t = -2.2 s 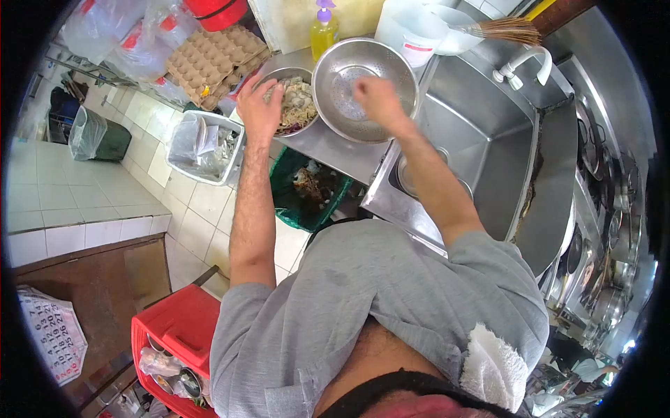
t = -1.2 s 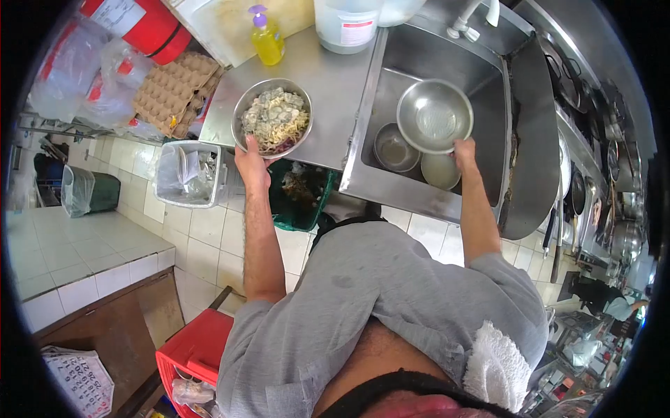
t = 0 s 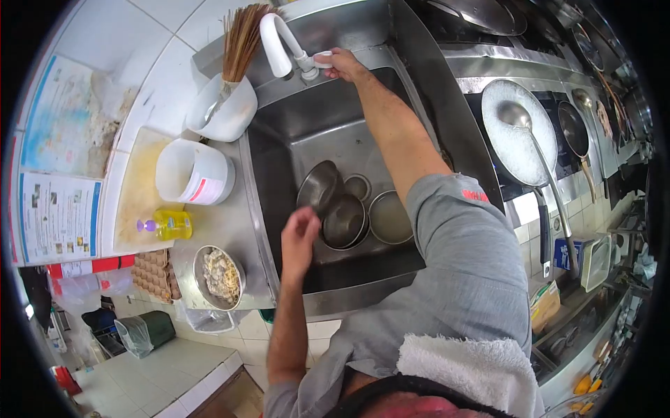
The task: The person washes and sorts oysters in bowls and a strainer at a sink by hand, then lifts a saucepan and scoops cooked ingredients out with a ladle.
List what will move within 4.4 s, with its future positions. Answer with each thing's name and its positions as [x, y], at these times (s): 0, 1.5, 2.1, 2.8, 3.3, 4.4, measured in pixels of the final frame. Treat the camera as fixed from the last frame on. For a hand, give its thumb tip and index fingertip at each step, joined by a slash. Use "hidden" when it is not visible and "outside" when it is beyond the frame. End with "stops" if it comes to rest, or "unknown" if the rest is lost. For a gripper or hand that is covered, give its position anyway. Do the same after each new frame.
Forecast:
long steel ladle with wooden handle: [544, 172] [544, 172] [531, 146] [536, 174] [531, 180] [529, 142]
left hand: [316, 220]/[312, 209] [322, 272]/[317, 264] [381, 339]/[378, 331] [526, 230]/[514, 224] [518, 209]/[515, 209] [519, 210]/[518, 212]
right hand: [314, 57]/[319, 57] [307, 103]/[335, 77] [563, 254]/[575, 225] [598, 243]/[592, 237] [605, 239]/[599, 237] [591, 222]/[596, 199]

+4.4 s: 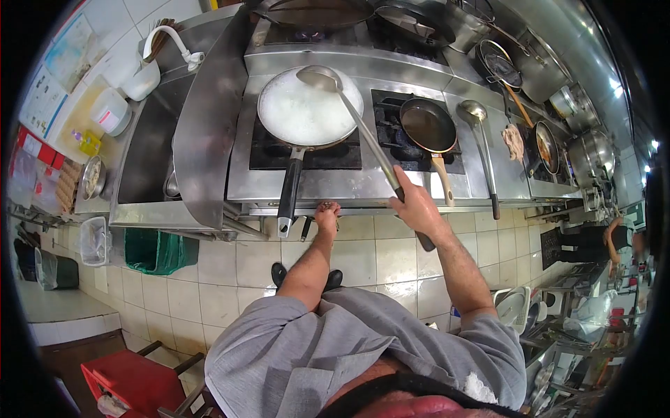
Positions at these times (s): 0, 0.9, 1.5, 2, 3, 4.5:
long steel ladle with wooden handle: [368, 139] [337, 155] [304, 172] [311, 169] [334, 191] outside
steel pan with black handle: [310, 108] [310, 108] [310, 108] [310, 108] [308, 112] [483, 353]
left hand: [335, 202]/[332, 203] [263, 208]/[275, 210] [270, 200]/[275, 199] [277, 201]/[272, 202] [287, 208]/[287, 204] [416, 391]/[418, 386]
right hand: [393, 198]/[398, 164] [343, 193]/[346, 179] [324, 199]/[320, 196] [334, 209]/[333, 203] [324, 263]/[344, 226] outside

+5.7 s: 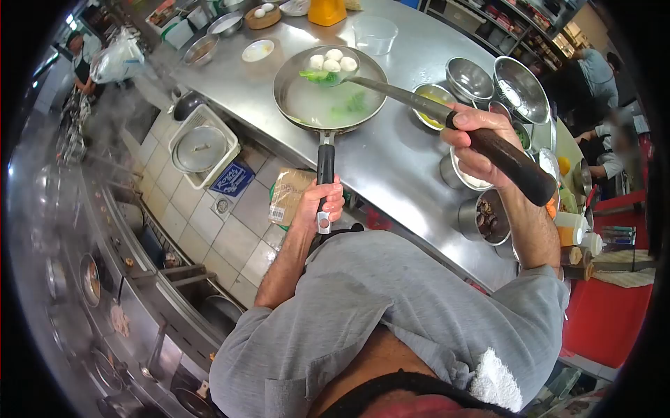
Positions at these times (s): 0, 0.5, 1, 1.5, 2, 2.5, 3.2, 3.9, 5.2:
long steel ladle with wooden handle: [419, 103] [433, 50] [406, 33] [401, 61] [391, 101] [343, 110] [358, 68] [409, 15] [372, 115]
steel pan with black handle: [330, 89] [343, 48] [321, 41] [295, 44] [276, 53] [274, 59] [284, 53] [288, 43] [274, 59]
left hand: [337, 186]/[334, 183] [340, 152]/[337, 151] [326, 154]/[322, 153] [309, 157]/[305, 155] [301, 160]/[295, 159] [302, 161]/[301, 157] [307, 159]/[303, 158] [312, 154]/[308, 153] [303, 166]/[298, 164]
right hand: [461, 115]/[463, 119] [470, 54]/[476, 67] [418, 39]/[420, 45] [439, 118]/[434, 83] [428, 136]/[421, 117] [384, 130]/[376, 130] [392, 74]/[398, 80] [431, 11]/[437, 18] [420, 140]/[409, 130]

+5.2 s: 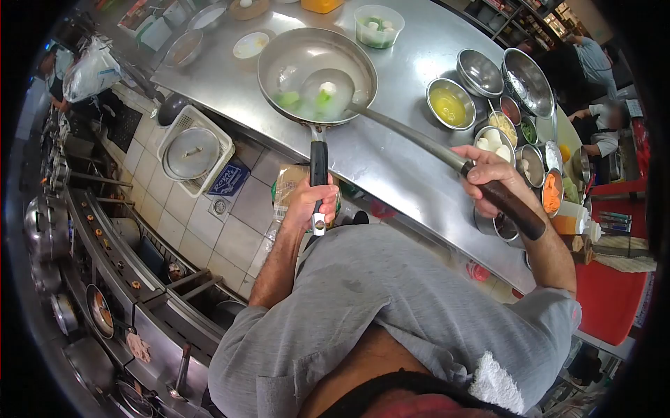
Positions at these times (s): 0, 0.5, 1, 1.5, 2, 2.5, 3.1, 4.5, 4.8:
long steel ladle with wooden handle: [419, 139] [389, 128] [406, 93] [452, 57] [429, 53] [423, 82] [436, 100] [447, 48] [454, 32]
steel pan with black handle: [317, 77] [326, 83] [328, 76] [337, 70] [333, 72] [319, 74] [314, 72] [330, 74] [329, 72]
left hand: [335, 187]/[328, 185] [339, 192]/[334, 188] [340, 187]/[334, 185] [343, 174]/[335, 173] [341, 185]/[333, 184] [331, 191]/[324, 186] [330, 189]/[322, 186] [340, 179]/[332, 180] [340, 181]/[331, 181]
right hand: [474, 174]/[454, 155] [425, 145]/[416, 142] [439, 103]/[442, 108] [499, 67]/[503, 82] [439, 68]/[436, 66] [468, 152]/[460, 110] [490, 153]/[471, 118] [492, 58]/[496, 72] [484, 39]/[485, 46]

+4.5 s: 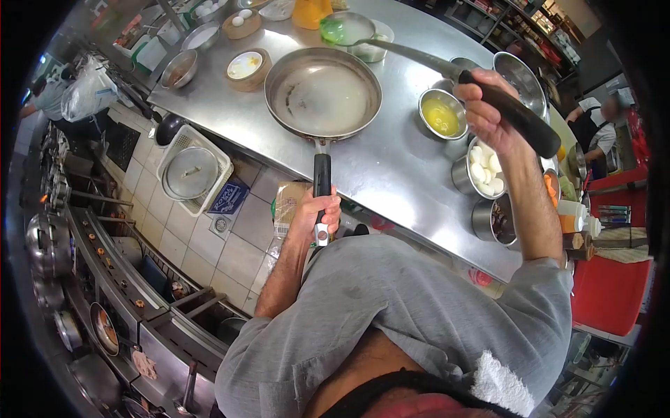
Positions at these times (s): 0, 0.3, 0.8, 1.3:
long steel ladle with wooden handle: [434, 64] [441, 45] [431, 56] [423, 65]
steel pan with black handle: [322, 94] [322, 93] [315, 93] [307, 101]
left hand: [337, 198]/[330, 198] [337, 199]/[328, 199] [331, 203]/[324, 202] [324, 214]/[315, 214]
right hand: [479, 70]/[483, 84] [471, 50]/[472, 56] [446, 67]/[442, 66] [432, 103]/[433, 82]

